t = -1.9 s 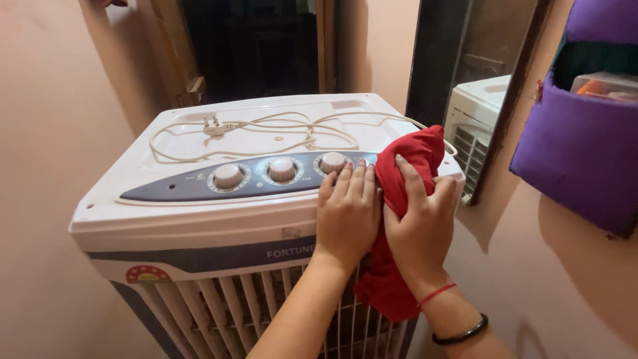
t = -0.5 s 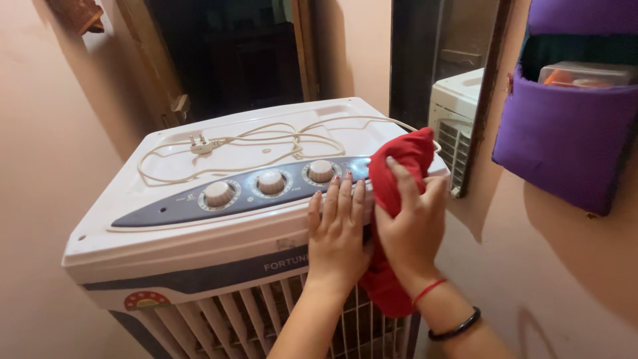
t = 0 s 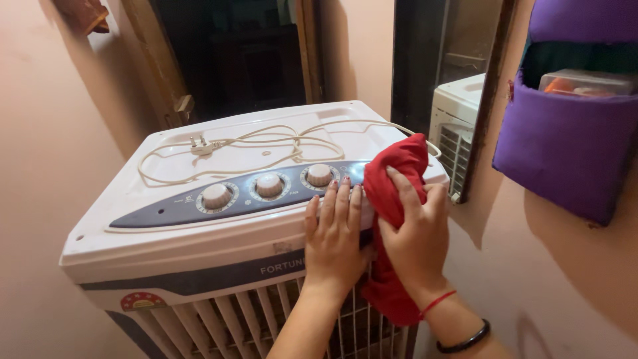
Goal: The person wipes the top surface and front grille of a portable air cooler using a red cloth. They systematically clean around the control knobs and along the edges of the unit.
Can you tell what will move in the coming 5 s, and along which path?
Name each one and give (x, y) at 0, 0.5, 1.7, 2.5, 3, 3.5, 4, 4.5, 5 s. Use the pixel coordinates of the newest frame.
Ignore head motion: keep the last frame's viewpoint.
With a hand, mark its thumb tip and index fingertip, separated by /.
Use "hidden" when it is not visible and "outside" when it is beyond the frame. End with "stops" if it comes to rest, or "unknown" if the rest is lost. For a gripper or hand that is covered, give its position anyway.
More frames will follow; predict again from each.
red cloth: (392, 209) (436, 210) (387, 213) (439, 211) (410, 215) (392, 217) (421, 216) (421, 215) (351, 228)
left hand: (371, 244)/(356, 187) (377, 245)/(355, 187) (363, 234)/(351, 189) (379, 243)/(355, 187) (376, 248)/(360, 191) (366, 228)/(360, 190) (382, 246)/(361, 191) (365, 247)/(311, 192) (335, 239)/(309, 197)
right hand: (381, 211)/(394, 171) (431, 193)/(449, 154) (372, 218)/(388, 178) (433, 193)/(456, 157) (393, 202)/(412, 163) (372, 209)/(388, 166) (405, 200)/(424, 159) (401, 198)/(425, 160) (328, 229)/(342, 187)

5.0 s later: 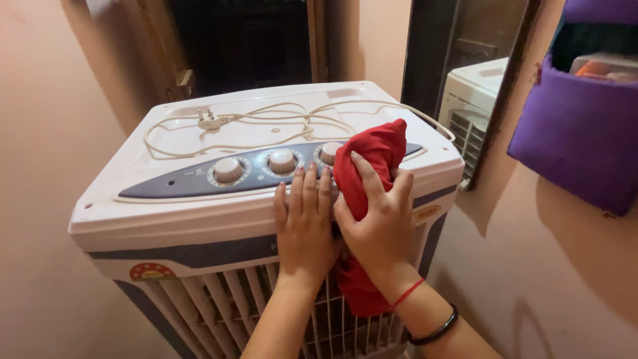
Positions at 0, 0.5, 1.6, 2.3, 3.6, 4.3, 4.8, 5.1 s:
red cloth: (365, 199) (394, 201) (384, 208) (384, 205) (362, 216) (409, 206) (393, 204) (337, 209)
left hand: (345, 212)/(324, 167) (359, 224)/(321, 170) (353, 230)/(323, 177) (352, 228)/(317, 174) (337, 211)/(325, 177) (318, 208)/(298, 172) (321, 202)/(301, 169) (308, 206)/(302, 172)
right hand: (341, 199)/(359, 157) (377, 192)/(394, 150) (364, 194)/(380, 154) (368, 197)/(379, 152) (336, 193)/(348, 154) (395, 164)/(410, 133) (377, 164)/(393, 135) (313, 187)/(323, 149)

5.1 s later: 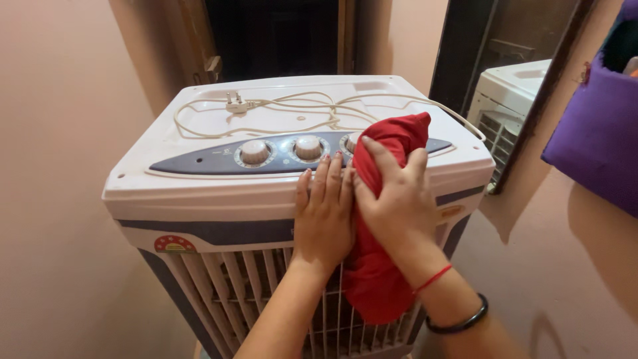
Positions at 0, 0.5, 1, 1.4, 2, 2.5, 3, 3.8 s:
red cloth: (381, 204) (395, 202) (456, 202) (443, 200) (385, 200) (433, 202) (447, 195) (383, 199)
left hand: (349, 199)/(346, 164) (358, 190)/(349, 155) (361, 189)/(353, 155) (361, 187)/(351, 155) (353, 191)/(347, 155) (354, 188)/(346, 156) stops
right hand: (357, 180)/(371, 141) (378, 169)/(390, 132) (447, 158)/(463, 126) (428, 160)/(444, 130) (365, 171)/(373, 131) (421, 158)/(435, 126) (438, 155)/(457, 126) (363, 173)/(371, 129)

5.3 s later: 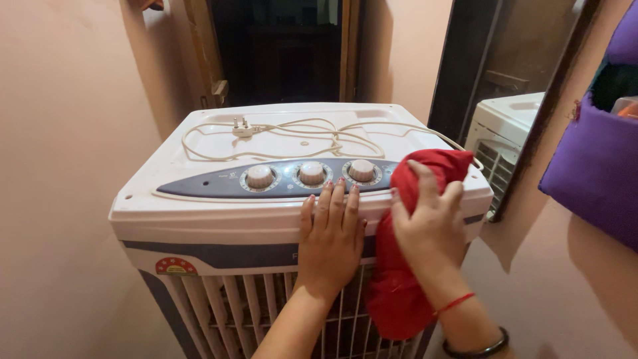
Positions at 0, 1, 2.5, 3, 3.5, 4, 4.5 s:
red cloth: (409, 231) (470, 229) (406, 236) (452, 233) (387, 238) (322, 245) (360, 243)
left hand: (361, 218)/(352, 186) (368, 216)/(363, 185) (355, 222)/(349, 191) (356, 223)/(351, 192) (345, 230)/(339, 197) (292, 229)/(267, 196) (277, 227)/(251, 198)
right hand: (394, 194)/(417, 165) (461, 191)/(482, 161) (390, 205)/(410, 173) (444, 196)/(467, 168) (369, 207)/(391, 178) (303, 232)/(323, 193) (348, 222)/(372, 189)

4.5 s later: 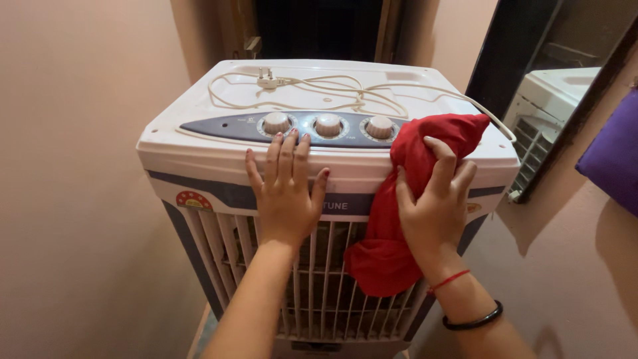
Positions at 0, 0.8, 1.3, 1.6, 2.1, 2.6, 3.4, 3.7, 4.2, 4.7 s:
red cloth: (409, 194) (325, 185) (344, 191) (389, 196) (373, 181) (256, 174) (319, 182) (280, 177) (240, 175) (291, 178)
left hand: (327, 170)/(305, 137) (306, 171)/(297, 140) (302, 173)/(296, 143) (306, 165)/(298, 142) (249, 157)/(230, 128) (232, 163)/(216, 134) (232, 156)/(222, 131) (230, 155)/(218, 129) (227, 163)/(215, 138) (209, 134)/(181, 120)
right hand: (399, 173)/(431, 141) (308, 174)/(329, 136) (332, 176)/(350, 140) (377, 182)/(391, 146) (358, 161)/(379, 128) (227, 174)/(228, 138) (305, 179)/(316, 136) (264, 172)/(267, 131) (222, 171)/(219, 124) (278, 175)/(280, 132)

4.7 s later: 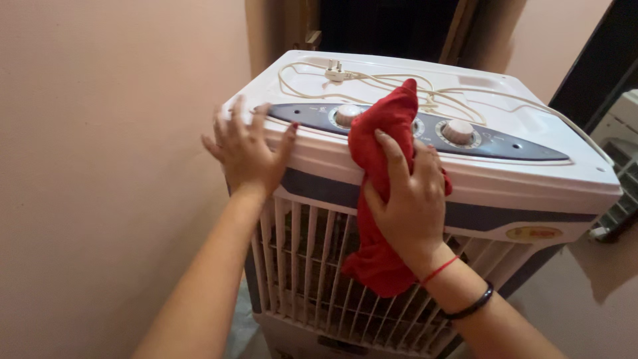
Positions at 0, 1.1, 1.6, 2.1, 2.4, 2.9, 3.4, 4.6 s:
red cloth: (385, 182) (239, 145) (231, 146) (264, 155) (329, 167) (546, 191) outside outside
left hand: (294, 126)/(264, 108) (216, 132)/(220, 111) (208, 115)/(200, 85) (250, 126)/(234, 93) (325, 135)/(293, 98) (552, 179)/(513, 122) outside outside
right hand: (368, 178)/(383, 134) (219, 139)/(217, 101) (214, 145)/(213, 113) (255, 165)/(259, 118) (329, 177)/(334, 130) (547, 193)/(607, 175) outside outside

